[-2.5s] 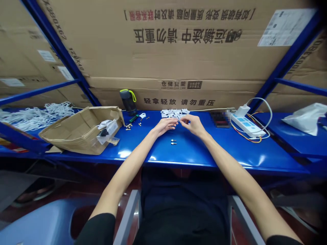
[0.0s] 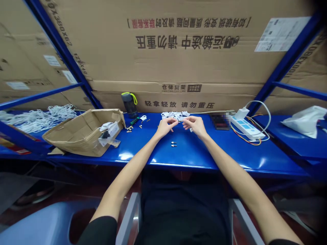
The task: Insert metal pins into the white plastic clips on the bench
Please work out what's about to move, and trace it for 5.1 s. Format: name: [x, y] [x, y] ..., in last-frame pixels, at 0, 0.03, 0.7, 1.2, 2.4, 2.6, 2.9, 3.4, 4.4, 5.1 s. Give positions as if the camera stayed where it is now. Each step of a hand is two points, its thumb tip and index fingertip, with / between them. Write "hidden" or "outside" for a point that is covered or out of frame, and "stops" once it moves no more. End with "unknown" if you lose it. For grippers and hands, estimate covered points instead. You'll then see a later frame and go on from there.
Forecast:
metal pin with small white clip: [180, 122] [180, 122] [180, 123] [180, 122] [180, 122] [180, 122] [180, 122] [180, 122] [178, 127] [174, 140]
right hand: [181, 120]/[183, 121] [181, 119]/[183, 121] [180, 123]/[181, 123] [180, 122]/[182, 122] [180, 122]/[182, 123] [180, 123]/[182, 123] [179, 123]/[181, 123] [180, 122]/[181, 122] [179, 127]/[180, 129] [174, 141]/[174, 142]

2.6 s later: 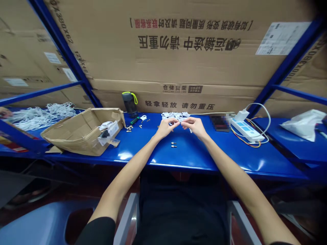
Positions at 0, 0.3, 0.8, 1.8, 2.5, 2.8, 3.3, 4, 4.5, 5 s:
metal pin with small white clip: [180, 122] [180, 123] [180, 123] [178, 128] [173, 141] stops
left hand: [181, 123]/[180, 124] [181, 123]/[180, 125] [181, 122]/[180, 123] [178, 127]/[178, 128] [174, 122]/[174, 126] [174, 123]/[174, 127] [174, 123]/[173, 126] [177, 130]/[174, 132] [176, 131]/[173, 133] [176, 134]/[173, 136]
right hand: [180, 124]/[182, 123] [180, 123]/[181, 124] [180, 123]/[181, 123] [179, 128]/[180, 129] [174, 142]/[174, 142] [174, 142]/[174, 142] [175, 143]/[175, 142] [175, 146]/[175, 146] [175, 145]/[177, 146] [176, 141]/[175, 141]

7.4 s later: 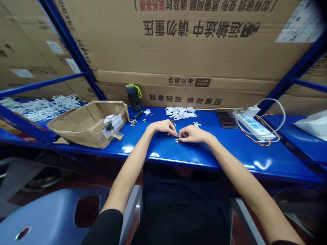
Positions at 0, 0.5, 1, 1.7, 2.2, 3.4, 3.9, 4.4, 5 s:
metal pin: [175, 125] [175, 125] [175, 125] [175, 125] [175, 125] [175, 125] [174, 124] [175, 125] [181, 123]
left hand: [178, 137]/[175, 137] [178, 137]/[175, 137] [179, 136]/[176, 137] [176, 126]/[175, 125] [177, 137]/[175, 136] [174, 121]/[173, 123] [173, 128]/[174, 127] [175, 124]/[175, 125] [180, 123]/[179, 123]
right hand: [180, 140]/[182, 141] [180, 134]/[182, 136] [191, 121]/[191, 124] [194, 128]/[193, 128] [179, 137]/[178, 136] [197, 125]/[194, 125] [198, 128]/[195, 128] [196, 127]/[195, 127] [189, 125]/[188, 125]

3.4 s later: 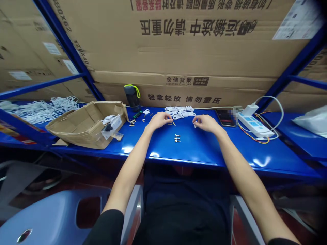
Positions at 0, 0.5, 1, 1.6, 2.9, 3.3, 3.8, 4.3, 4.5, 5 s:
metal pin: [174, 123] [174, 124] [175, 124] [181, 122] [182, 119] [182, 121] [183, 121] [184, 117] stops
small white plastic clip: hidden hidden hidden hidden [192, 126] [192, 126] [190, 121] [185, 117] stops
left hand: [174, 121]/[172, 122] [173, 127]/[174, 126] [174, 124]/[174, 124] [179, 122]/[179, 123] [181, 120]/[180, 121] [181, 121]/[180, 122] [182, 121]/[181, 122] [184, 117]/[182, 118] stops
right hand: [196, 124]/[194, 124] [197, 127]/[195, 126] [195, 126]/[194, 126] [188, 124]/[188, 124] [195, 123]/[193, 124] [194, 127]/[191, 126] [189, 122]/[189, 124] [185, 116]/[185, 117] [186, 115]/[185, 116] [186, 113]/[186, 115]

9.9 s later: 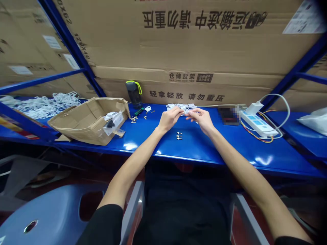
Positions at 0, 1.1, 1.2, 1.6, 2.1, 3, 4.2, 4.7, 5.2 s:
metal pin: [184, 113] [185, 113] [185, 113] [186, 113] [186, 113] [186, 114] [180, 132] stops
small white plastic clip: [185, 113] [186, 113] [186, 113] [186, 113] [186, 113] [186, 114] [179, 132] stops
left hand: [183, 113]/[184, 113] [185, 113]/[184, 113] [185, 113]/[184, 114] [186, 112]/[185, 113] [187, 111]/[185, 113] [187, 113]/[186, 114] [184, 116]/[183, 119] stops
right hand: [188, 112]/[189, 114] [187, 114]/[188, 113] [187, 115]/[188, 113] [187, 114]/[188, 113] [187, 114]/[188, 113] [187, 114]/[188, 115] [181, 132]/[181, 133] stops

